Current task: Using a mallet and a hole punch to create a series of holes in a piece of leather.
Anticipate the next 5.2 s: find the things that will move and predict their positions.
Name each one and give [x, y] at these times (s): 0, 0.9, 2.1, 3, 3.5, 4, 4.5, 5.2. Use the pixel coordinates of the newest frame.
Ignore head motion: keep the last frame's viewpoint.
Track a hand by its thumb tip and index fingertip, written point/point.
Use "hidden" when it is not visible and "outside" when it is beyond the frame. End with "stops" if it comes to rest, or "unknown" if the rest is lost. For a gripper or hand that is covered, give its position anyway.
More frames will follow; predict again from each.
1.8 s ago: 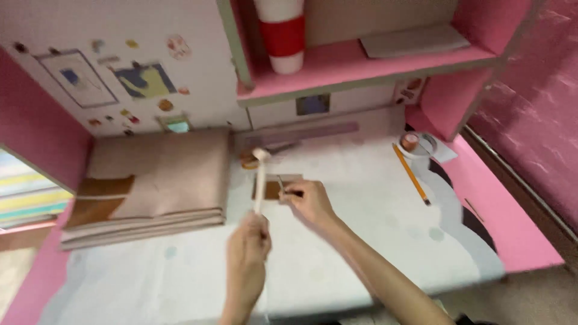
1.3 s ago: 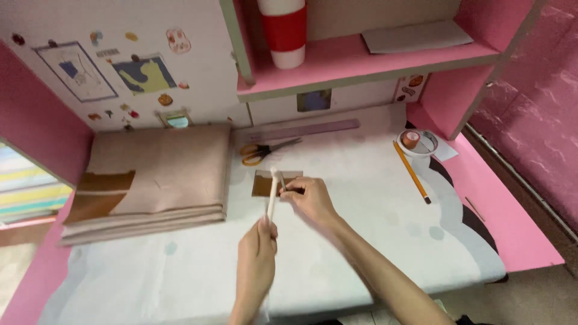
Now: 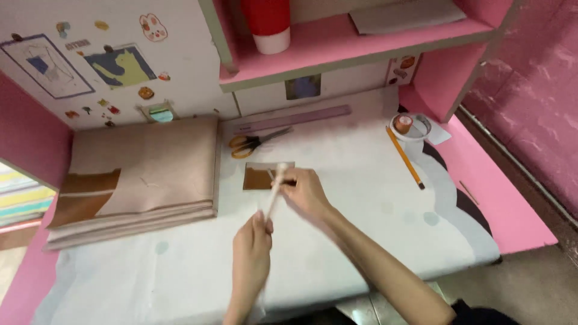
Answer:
small wooden mallet: [275, 194] [235, 184] [259, 187] [190, 179] [186, 181] [180, 179] [184, 181] [184, 181]
metal hole punch: [272, 178] [272, 177] [271, 178] [289, 160] [293, 154] [272, 173] [272, 171] [279, 171]
left hand: [256, 213]/[269, 239] [234, 219]/[256, 242] [249, 215]/[265, 239] [177, 200]/[197, 218] [171, 200]/[192, 217] [183, 182]/[177, 199] [255, 177]/[254, 173] [270, 191]/[270, 180]
right hand: [276, 187]/[270, 185] [270, 189]/[270, 185] [270, 191]/[269, 186] [283, 165]/[283, 167] [286, 158]/[284, 160] [266, 182]/[271, 184] stops

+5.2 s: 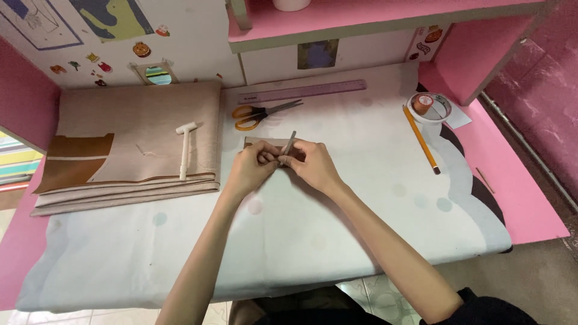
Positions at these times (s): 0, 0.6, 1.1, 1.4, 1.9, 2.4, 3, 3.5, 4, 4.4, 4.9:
small wooden mallet: [185, 151] [185, 151] [185, 151] [185, 151] [185, 151] [185, 151] [185, 151] [185, 151] [185, 151] [186, 152] [253, 148]
metal hole punch: [288, 146] [310, 130] [309, 131] [300, 135] [295, 142] [293, 142] [290, 140] [287, 142] [279, 147] [282, 148] [280, 152]
left hand: [276, 167]/[277, 156] [279, 168]/[279, 157] [283, 172]/[282, 161] [280, 165]/[281, 160] [274, 166]/[278, 151] [272, 168]/[273, 145] [271, 168]/[272, 147] [272, 167]/[273, 148] [272, 167]/[274, 151] [194, 160]/[173, 160] [246, 176]/[258, 201]
right hand: [277, 157]/[283, 157] [299, 136]/[298, 138] [298, 138]/[300, 144] [290, 141]/[292, 145] [284, 151]/[285, 150] [283, 151]/[283, 152] [283, 151]/[283, 152] [281, 153]/[284, 155] [274, 155]/[281, 161] [276, 158]/[283, 163] [274, 160]/[281, 165]

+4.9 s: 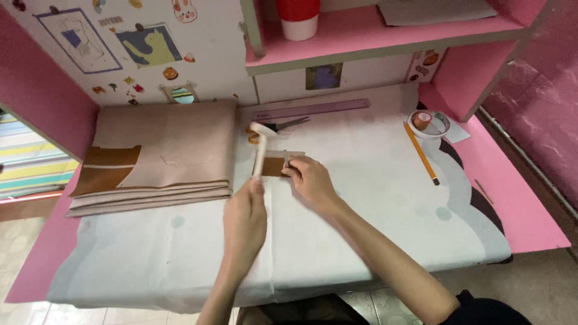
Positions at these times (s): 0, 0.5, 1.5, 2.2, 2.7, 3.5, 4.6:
small wooden mallet: [261, 155] [278, 175] [264, 173] [277, 170] [279, 174] [273, 172] [267, 172]
left hand: [254, 180]/[264, 204] [268, 193]/[266, 215] [266, 205]/[272, 212] [272, 196]/[281, 221] [269, 194]/[276, 219] stops

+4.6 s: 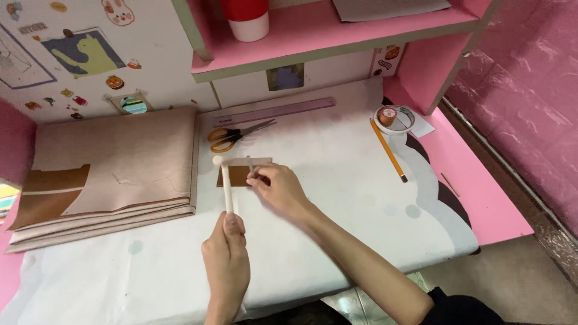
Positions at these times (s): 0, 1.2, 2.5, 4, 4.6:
small wooden mallet: [227, 188] [160, 179] [150, 187] stops
metal hole punch: [251, 167] [260, 163] [259, 165] [269, 161] [270, 160]
left hand: [227, 217]/[242, 239] [160, 192]/[163, 212] [252, 179]/[256, 174] [252, 187]/[253, 176] [252, 188]/[255, 177]
right hand: [249, 180]/[249, 184] [251, 176]/[254, 178] [250, 174]/[259, 181] [260, 170]/[262, 174] [261, 171]/[262, 175]

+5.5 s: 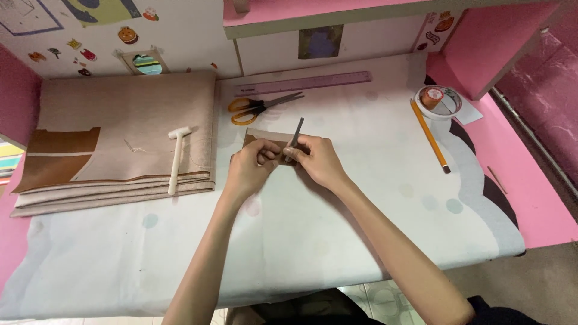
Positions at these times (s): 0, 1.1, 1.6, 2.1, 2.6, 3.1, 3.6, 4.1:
small wooden mallet: [177, 160] [177, 160] [177, 160] [210, 147] [267, 149] [270, 161] [267, 155] [256, 158]
metal hole punch: [294, 138] [281, 143] [279, 143] stops
left hand: [275, 166]/[278, 154] [277, 166]/[278, 154] [208, 153]/[205, 141] [207, 184]/[214, 175] [255, 175]/[261, 195] [260, 187]/[261, 210] [258, 191]/[255, 206] [251, 203]/[259, 205]
right hand: [286, 150]/[285, 152] [281, 154]/[282, 159] [279, 156]/[285, 164] [276, 156]/[287, 168] [277, 158]/[287, 165] [279, 159]/[286, 165] [280, 158]/[283, 163] [279, 159]/[281, 164]

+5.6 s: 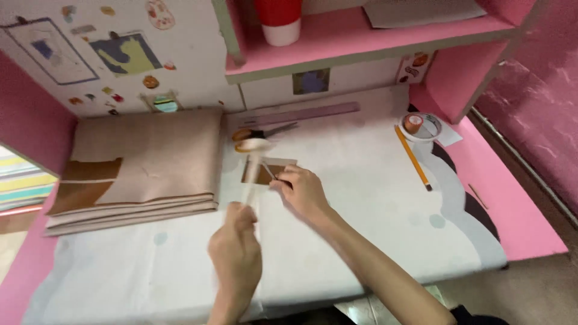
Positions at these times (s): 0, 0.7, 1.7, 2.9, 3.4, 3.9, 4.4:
small wooden mallet: [252, 173] [250, 182] [246, 174] [212, 166] [189, 168] stops
metal hole punch: [268, 172] [269, 171] [275, 171] [279, 164] [287, 158] [292, 153] [291, 159]
left hand: [242, 215]/[253, 223] [243, 207]/[254, 229] [242, 218]/[247, 224] [208, 199]/[224, 208] [190, 179]/[184, 185] [272, 179]/[277, 172] [274, 184]/[278, 185]
right hand: [271, 184]/[274, 191] [271, 185]/[272, 187] [273, 185]/[274, 184] [276, 180]/[274, 182] [279, 168]/[279, 167] [286, 159]/[283, 159] [282, 170]/[286, 172]

